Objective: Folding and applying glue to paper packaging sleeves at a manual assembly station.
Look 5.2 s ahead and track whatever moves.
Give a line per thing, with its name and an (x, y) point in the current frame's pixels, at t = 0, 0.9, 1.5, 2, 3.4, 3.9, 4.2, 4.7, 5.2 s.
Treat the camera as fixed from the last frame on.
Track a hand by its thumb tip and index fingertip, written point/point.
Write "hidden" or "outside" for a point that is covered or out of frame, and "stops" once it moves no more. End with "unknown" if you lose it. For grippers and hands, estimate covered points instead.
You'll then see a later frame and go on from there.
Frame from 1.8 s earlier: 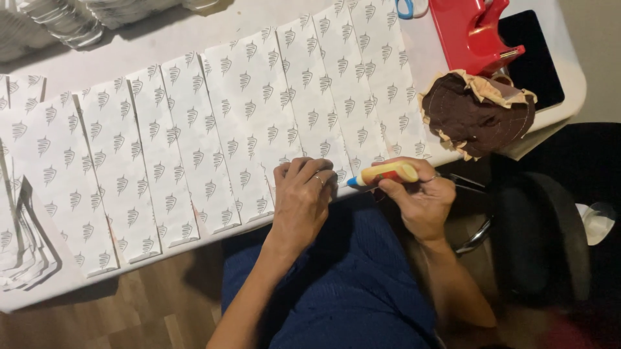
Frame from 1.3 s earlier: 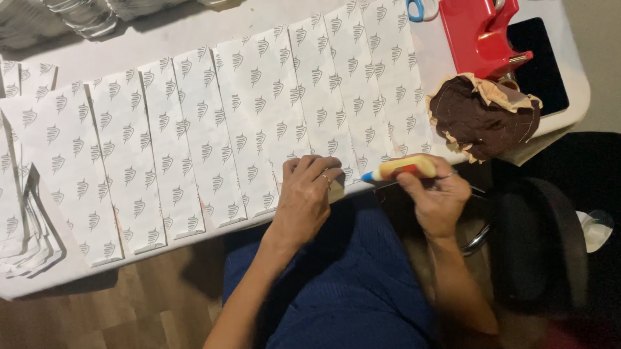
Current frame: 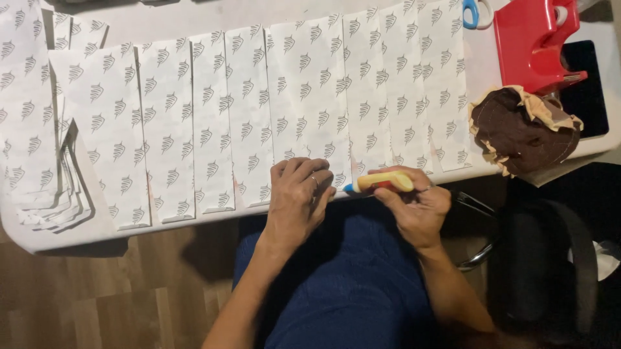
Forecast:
yellow glue bottle with blue tip: (382, 182) (350, 181) (314, 188) (327, 186) (283, 189) (264, 195) (292, 190) (245, 195) (223, 197)
left hand: (333, 187)/(332, 176) (286, 192)/(290, 187) (293, 207)/(288, 184) (284, 188)/(288, 183) (252, 211)/(246, 191) (239, 199)/(246, 190) (233, 198)/(245, 191) (213, 204)/(206, 196) (208, 209)/(203, 196)
right hand: (373, 189)/(380, 171) (340, 188)/(350, 168) (308, 197)/(311, 178) (316, 194)/(322, 177) (271, 198)/(273, 182) (256, 202)/(262, 184) (289, 194)/(293, 180) (238, 203)/(243, 183) (211, 207)/(213, 189)

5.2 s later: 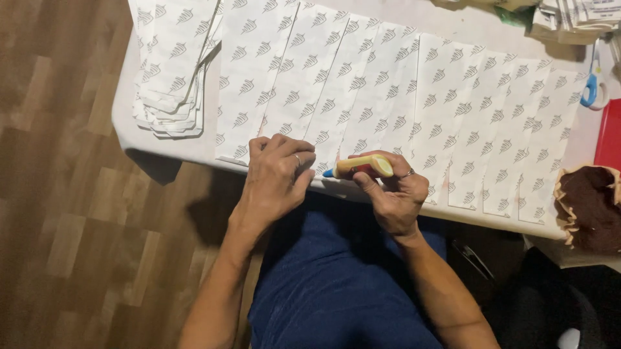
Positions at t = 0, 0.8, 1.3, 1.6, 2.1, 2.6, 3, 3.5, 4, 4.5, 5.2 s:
yellow glue bottle with blue tip: (361, 167) (364, 171) (331, 165) (373, 176) (318, 164) (270, 157) (305, 164) (274, 159) (303, 158) (230, 153) (245, 154)
left hand: (312, 173)/(315, 160) (309, 175)/(313, 158) (297, 167)/(315, 160) (297, 161)/(312, 160) (269, 162)/(262, 145) (258, 182)/(263, 145) (268, 174)/(265, 143) (249, 164)/(266, 144) (227, 143)/(229, 137) (221, 168)/(225, 144) (226, 158)/(226, 142)
right hand: (345, 172)/(354, 156) (358, 175)/(366, 160) (324, 172)/(333, 155) (366, 178)/(375, 165) (307, 168)/(316, 150) (272, 163)/(276, 145) (300, 170)/(305, 152) (272, 165)/(277, 148) (292, 162)/(302, 142) (228, 159)/(231, 140) (245, 160)/(250, 139)

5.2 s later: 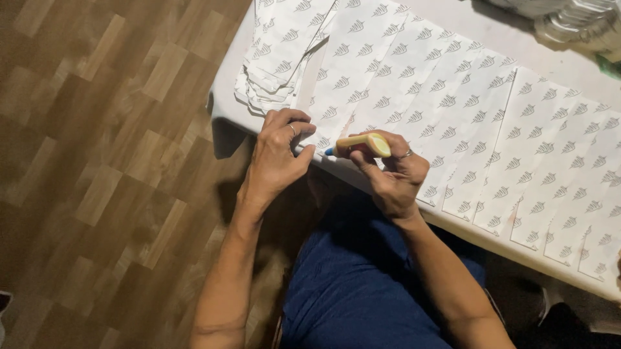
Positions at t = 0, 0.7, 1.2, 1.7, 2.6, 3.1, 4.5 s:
yellow glue bottle with blue tip: (360, 146) (394, 146) (439, 164) outside outside outside outside
left hand: (309, 147)/(314, 132) (297, 138)/(316, 129) (299, 139)/(320, 132) unknown
right hand: (344, 152)/(356, 134) (372, 149)/(384, 134) (451, 162)/(466, 140) outside outside outside outside

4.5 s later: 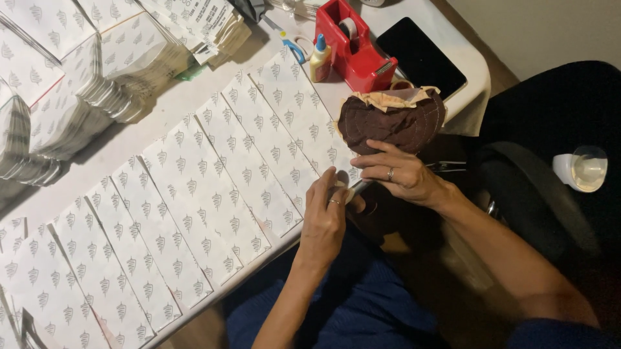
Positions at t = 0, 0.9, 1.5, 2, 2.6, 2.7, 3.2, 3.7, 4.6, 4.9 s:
left hand: (348, 188)/(342, 190) (339, 187)/(333, 187) (341, 186)/(332, 178) (348, 185)/(339, 183) (371, 158)/(365, 132) (372, 151)/(364, 133) (358, 141)/(364, 130) (379, 127)/(369, 121) (334, 188)/(337, 179) (328, 202)/(341, 182)
right hand: (361, 178)/(359, 176) (349, 164)/(351, 159) (345, 169)/(349, 159) (347, 167)/(348, 160) (379, 141)/(393, 121) (379, 139)/(392, 122) (387, 140)/(390, 130) (396, 145)/(397, 133) (349, 175)/(345, 166) (356, 170)/(341, 168)

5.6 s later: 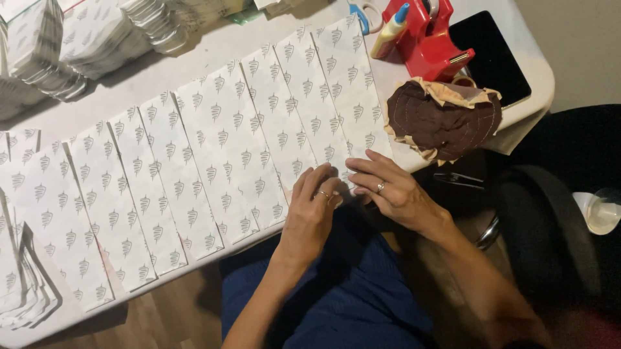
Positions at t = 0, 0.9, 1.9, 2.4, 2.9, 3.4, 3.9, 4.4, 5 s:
left hand: (337, 190)/(338, 180) (342, 193)/(336, 191) (333, 190)/(330, 191) (347, 187)/(331, 181) (333, 194)/(331, 185) (331, 195)/(333, 176) (291, 212)/(288, 200) (296, 208)/(294, 197) (298, 209)/(296, 208)
right hand: (352, 188)/(347, 177) (360, 186)/(357, 183) (344, 177)/(352, 165) (354, 172)/(355, 165) (353, 175)/(356, 164) (352, 176)/(353, 163) (332, 186)/(329, 177) (315, 200)/(306, 185) (325, 199)/(319, 199)

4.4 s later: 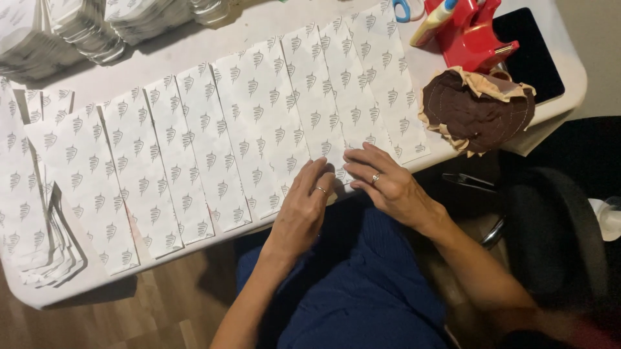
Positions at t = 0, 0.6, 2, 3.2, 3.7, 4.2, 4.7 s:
left hand: (331, 187)/(332, 175) (333, 188)/(331, 186) (333, 187)/(332, 182) (335, 188)/(331, 181) (331, 183)/(333, 179) (315, 205)/(326, 194) (292, 208)/(286, 200)
right hand: (350, 181)/(343, 165) (360, 180)/(355, 179) (354, 171)/(357, 162) (353, 170)/(354, 159) (351, 172)/(352, 160) (344, 182)/(338, 168) (316, 201)/(307, 182)

